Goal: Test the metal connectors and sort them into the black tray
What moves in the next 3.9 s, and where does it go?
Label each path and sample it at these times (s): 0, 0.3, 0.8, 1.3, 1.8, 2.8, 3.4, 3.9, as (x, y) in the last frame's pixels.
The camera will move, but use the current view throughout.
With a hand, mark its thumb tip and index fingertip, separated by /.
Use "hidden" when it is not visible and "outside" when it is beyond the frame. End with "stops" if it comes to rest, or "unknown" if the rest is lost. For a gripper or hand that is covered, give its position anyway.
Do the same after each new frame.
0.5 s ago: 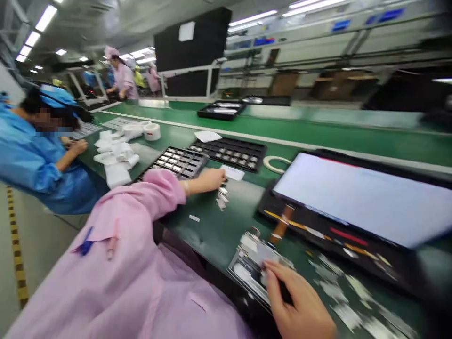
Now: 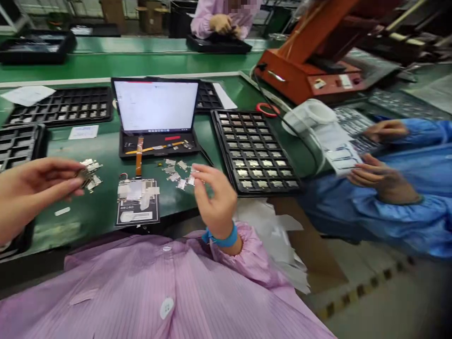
small silver metal connector: hidden hidden (98, 208) (128, 199) (134, 206) (144, 209) (149, 209) (151, 208)
tiny dark test card: (161, 163) (161, 163) (161, 163) (159, 166) (159, 197) (157, 208) (159, 208) hidden
right hand: (197, 181)/(189, 177) (197, 181)/(192, 180) (176, 163)/(171, 161) (159, 168)/(159, 168) (156, 193)/(160, 195) (160, 206)/(158, 204) (157, 208)/(156, 195) (153, 208)/(160, 209)

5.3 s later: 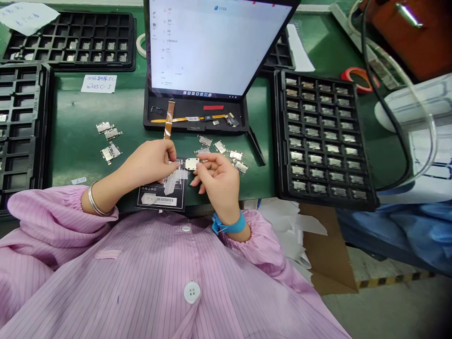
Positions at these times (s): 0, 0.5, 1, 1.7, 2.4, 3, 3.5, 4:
left hand: (181, 166)/(174, 164) (184, 164)/(174, 163) (192, 170)/(194, 166) (194, 169)/(194, 164) (189, 171)/(195, 158) (183, 175)/(181, 169) stops

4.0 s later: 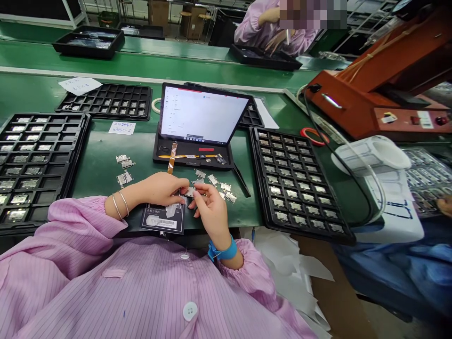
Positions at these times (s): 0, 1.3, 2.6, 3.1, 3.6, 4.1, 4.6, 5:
small silver metal connector: (190, 191) (194, 188) hidden (201, 188) (201, 188) (201, 188) hidden hidden
small silver metal connector: hidden hidden hidden hidden (125, 176) (127, 175) (124, 170) (158, 170)
tiny dark test card: hidden hidden hidden (205, 184) (206, 186) (207, 188) (208, 191) (199, 192)
left hand: (184, 201)/(182, 194) (194, 192)/(191, 192) unknown

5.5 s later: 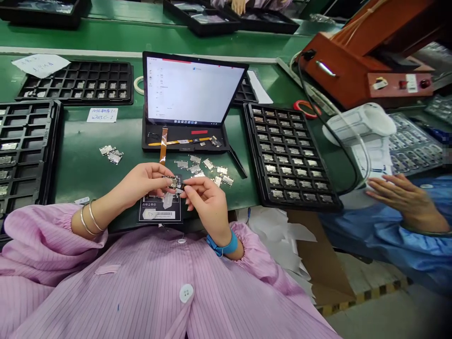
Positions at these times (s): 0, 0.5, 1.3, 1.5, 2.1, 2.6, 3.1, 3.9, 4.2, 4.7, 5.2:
small silver metal connector: (174, 183) (175, 184) (174, 185) (174, 186) (177, 189) (186, 179) (184, 179) (192, 173) (192, 176) (189, 176) (188, 176)
left hand: (176, 182)/(171, 178) (178, 185)/(172, 180) (177, 184)/(176, 181) (178, 187)/(176, 182) (182, 194)/(175, 195) (170, 183)/(172, 183) (170, 184)/(174, 185) (186, 185)/(187, 179) (187, 185)/(186, 182) (186, 186)/(187, 182) (186, 187)/(189, 180)
right hand: (185, 187)/(185, 184) (185, 187)/(185, 186) (187, 187)/(187, 186) (185, 189)/(184, 188) (179, 194)/(179, 181) (192, 177)/(189, 174) (190, 177)/(187, 174) (193, 176)/(192, 170) (190, 178)/(192, 167) (193, 178)/(188, 170) (189, 180)/(188, 172)

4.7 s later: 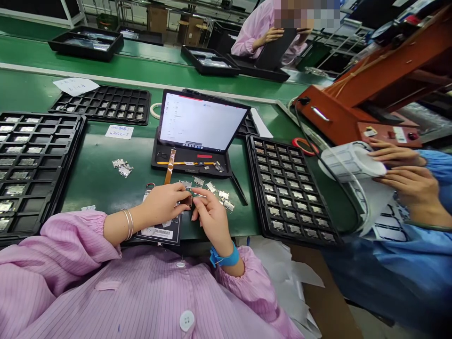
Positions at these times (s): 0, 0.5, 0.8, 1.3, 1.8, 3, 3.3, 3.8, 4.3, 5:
small silver metal connector: (191, 196) (190, 196) (189, 200) (186, 201) (178, 199) (182, 200) (186, 200) (187, 201) (204, 197) (201, 197)
left hand: (188, 205)/(189, 202) (188, 207)/(191, 200) (186, 208)/(193, 197) (180, 207)/(182, 188) (176, 211)/(183, 187) (177, 212)/(183, 188) (180, 212)/(185, 192) (187, 203)/(188, 200) (182, 187)/(183, 186) (135, 172)/(127, 170)
right hand: (195, 199)/(191, 191) (192, 200)/(191, 192) (192, 199)/(192, 191) (187, 205)/(186, 194) (190, 207)/(179, 206) (192, 207)/(178, 203) (193, 206)/(184, 187) (190, 204)/(190, 202) (214, 197)/(212, 199) (209, 199)/(207, 200)

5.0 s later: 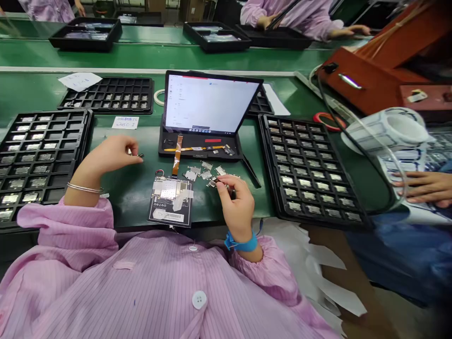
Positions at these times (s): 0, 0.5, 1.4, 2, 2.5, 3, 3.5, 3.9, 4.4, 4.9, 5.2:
small silver metal connector: (137, 154) (185, 182) (193, 189) (194, 195) (197, 186) (196, 185) (197, 185) (200, 182) (200, 185) stops
tiny dark test card: (215, 180) (200, 187) (197, 191) hidden hidden hidden hidden hidden hidden hidden hidden
left hand: (144, 161)/(136, 160) (191, 182)/(190, 170) (193, 193)/(191, 197) (192, 195)/(196, 171) (182, 187)/(184, 186) (182, 189)/(187, 189) (190, 195)/(195, 187) (197, 188)/(199, 186) (201, 190)/(202, 183) (187, 191)/(186, 175) (187, 192)/(183, 178)
right hand: (219, 183)/(218, 184) (204, 189)/(202, 191) (198, 191)/(200, 196) (196, 191)/(199, 198) (201, 182)/(206, 191) (200, 182)/(204, 190) (199, 182)/(204, 190) (202, 183)/(202, 193) (200, 185)/(201, 185) (203, 186)/(201, 181) (208, 184)/(205, 181)

